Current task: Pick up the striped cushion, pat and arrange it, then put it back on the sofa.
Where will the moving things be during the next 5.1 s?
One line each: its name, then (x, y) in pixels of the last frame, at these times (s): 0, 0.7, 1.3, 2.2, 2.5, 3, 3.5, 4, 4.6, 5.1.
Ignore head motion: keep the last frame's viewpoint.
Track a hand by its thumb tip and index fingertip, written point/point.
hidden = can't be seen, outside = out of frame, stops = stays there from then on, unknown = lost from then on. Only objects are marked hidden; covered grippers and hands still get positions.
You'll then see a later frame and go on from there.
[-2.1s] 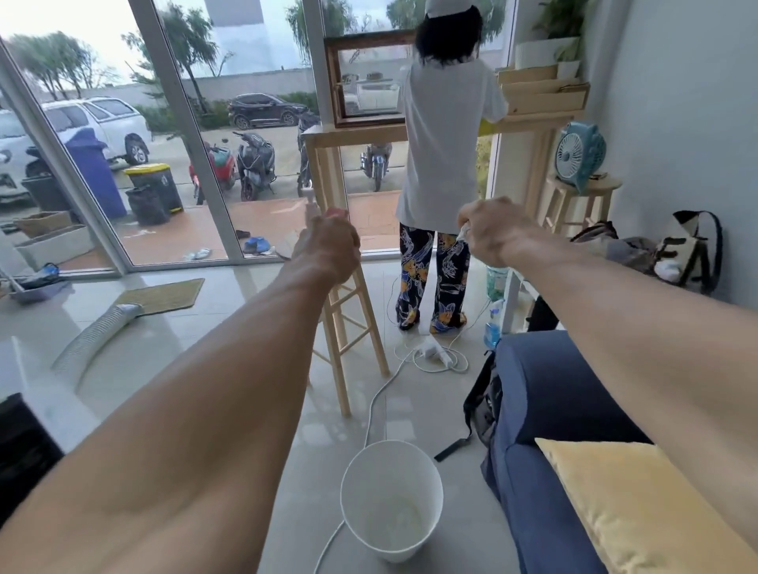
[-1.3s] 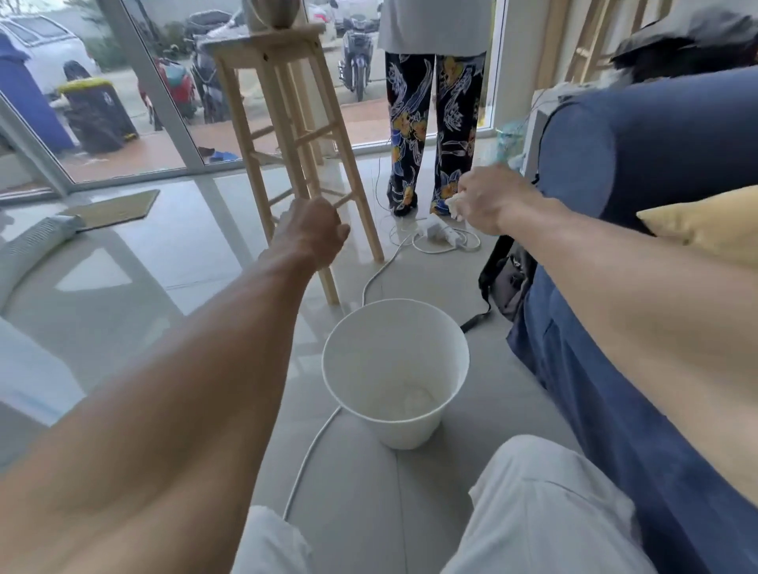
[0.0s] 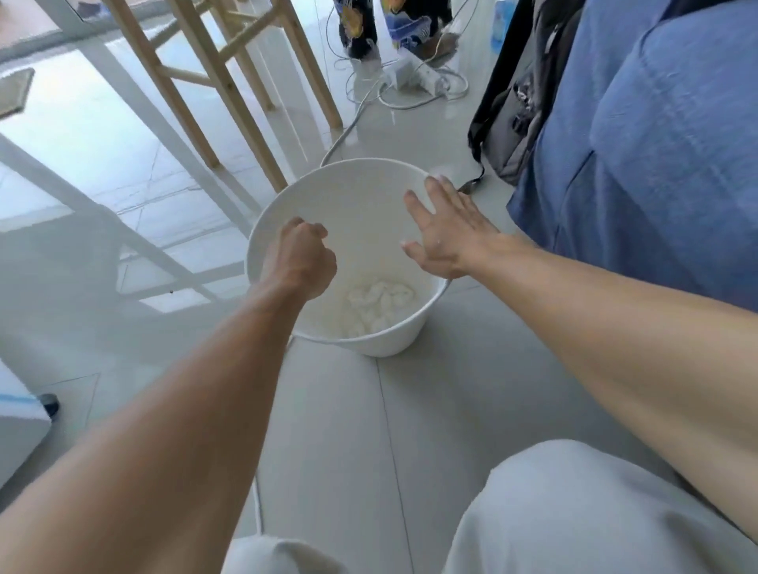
left hand: (316, 246)/(320, 226) (371, 269)/(350, 257) (310, 128)/(270, 96) unknown
right hand: (405, 236)/(411, 184) (412, 232)/(420, 186) (385, 86)/(403, 20) unknown

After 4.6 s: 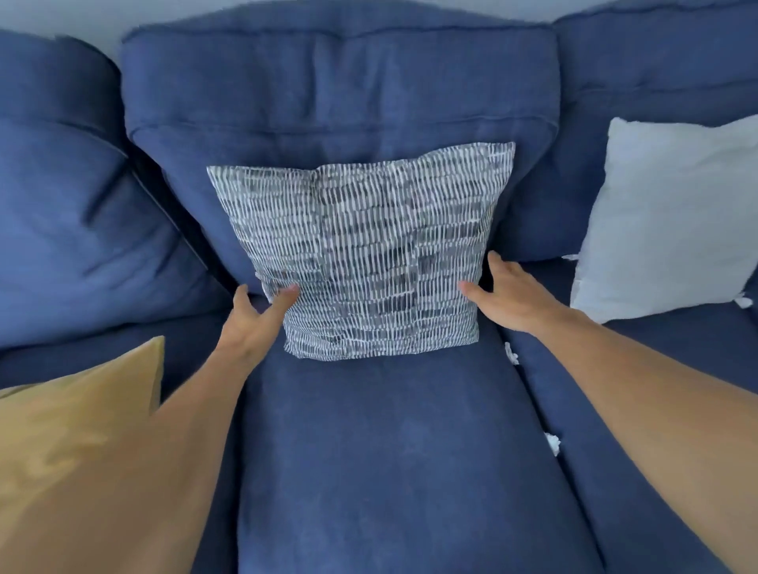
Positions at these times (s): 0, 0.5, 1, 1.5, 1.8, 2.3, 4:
striped cushion: (370, 254) (379, 273) (398, 360) (402, 453) (414, 462) (405, 427) (405, 427)
left hand: (297, 284)/(246, 283) (311, 272)/(268, 288) (332, 346)/(290, 380) (341, 428)/(290, 467) (343, 398)/(287, 393) (366, 320)/(347, 289) (376, 329)/(350, 294)
right hand: (459, 280)/(490, 247) (430, 265)/(457, 249) (464, 316)/(468, 314) (459, 403)/(477, 403) (455, 380)/(479, 345) (403, 329)/(404, 289) (395, 338)/(395, 305)

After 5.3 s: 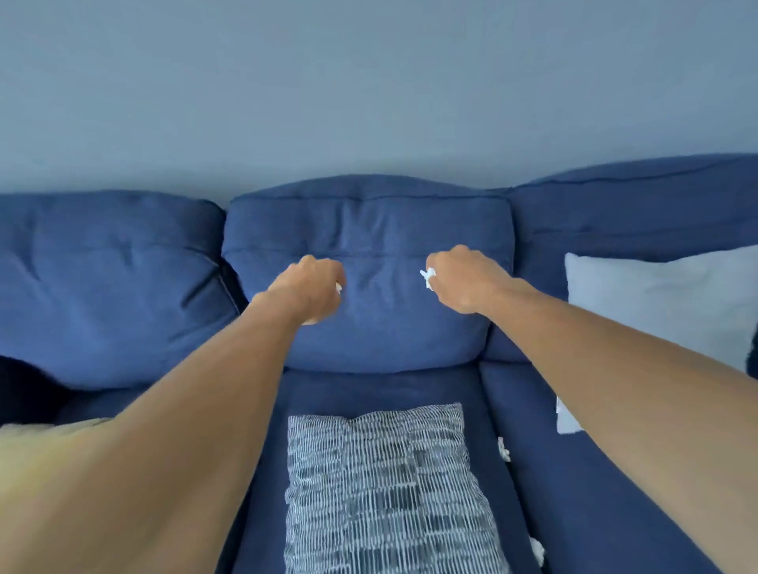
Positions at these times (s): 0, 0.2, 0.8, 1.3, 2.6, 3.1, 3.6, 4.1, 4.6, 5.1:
crumpled white tissue: (339, 288) (318, 241) hidden hidden hidden hidden hidden hidden hidden hidden
crumpled white tissue: (428, 277) (434, 214) outside hidden hidden hidden hidden hidden hidden hidden
left hand: (332, 284)/(340, 279) (314, 232)/(321, 236) unknown
right hand: (434, 272)/(442, 280) (439, 203)/(460, 212) outside unknown

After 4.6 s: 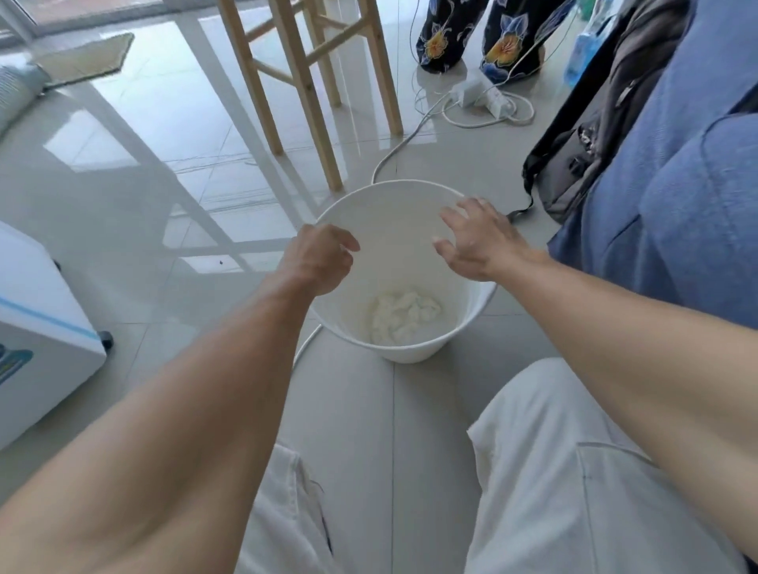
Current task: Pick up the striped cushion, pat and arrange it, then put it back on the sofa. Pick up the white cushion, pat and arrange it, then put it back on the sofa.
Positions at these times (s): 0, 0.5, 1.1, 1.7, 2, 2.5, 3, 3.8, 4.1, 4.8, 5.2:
left hand: (337, 245)/(358, 241) (399, 285)/(384, 262) (405, 272)/(392, 253) (356, 140)/(329, 103) (339, 89)/(308, 43) unknown
right hand: (436, 235)/(445, 209) (438, 252)/(451, 209) (447, 246)/(455, 215) (432, 107)/(450, 66) (437, 57)/(462, 21) unknown

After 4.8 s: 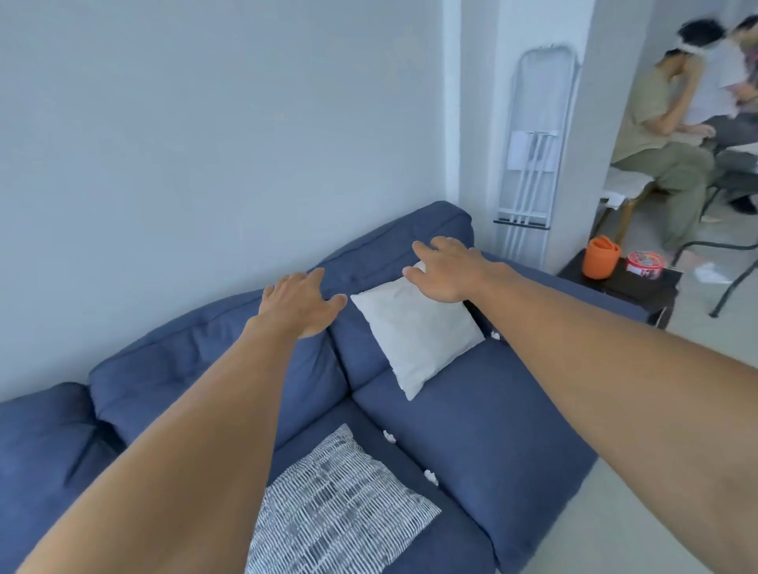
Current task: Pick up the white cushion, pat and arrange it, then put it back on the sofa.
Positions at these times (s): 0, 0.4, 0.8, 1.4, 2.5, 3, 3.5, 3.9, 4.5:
left hand: (341, 292)/(320, 278) (388, 278)/(378, 265) (397, 371)/(393, 359) (399, 448)/(396, 434) (405, 459)/(398, 443) (406, 464)/(399, 448) (408, 464)/(404, 459) (402, 468)/(397, 447) (390, 437)/(395, 444)
right hand: (408, 266)/(416, 242) (430, 268)/(446, 253) (423, 368)/(437, 357) (412, 464)/(428, 453) (404, 489)/(429, 483) (405, 484)/(427, 483) (406, 482)/(421, 488) (396, 485)/(418, 485) (439, 478)/(434, 478)

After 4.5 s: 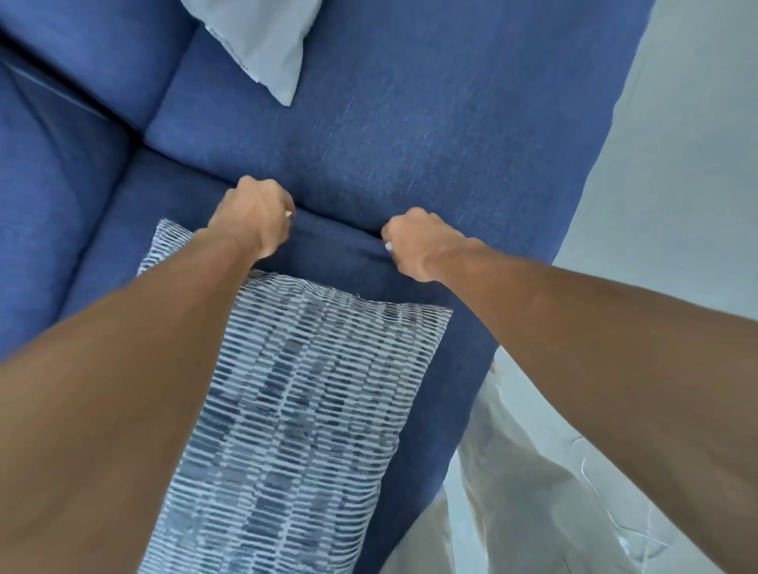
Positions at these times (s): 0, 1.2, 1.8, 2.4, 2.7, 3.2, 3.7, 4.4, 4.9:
crumpled white tissue: (289, 214) hidden hidden hidden hidden hidden hidden hidden outside
crumpled white tissue: (388, 246) hidden hidden hidden hidden hidden outside outside hidden

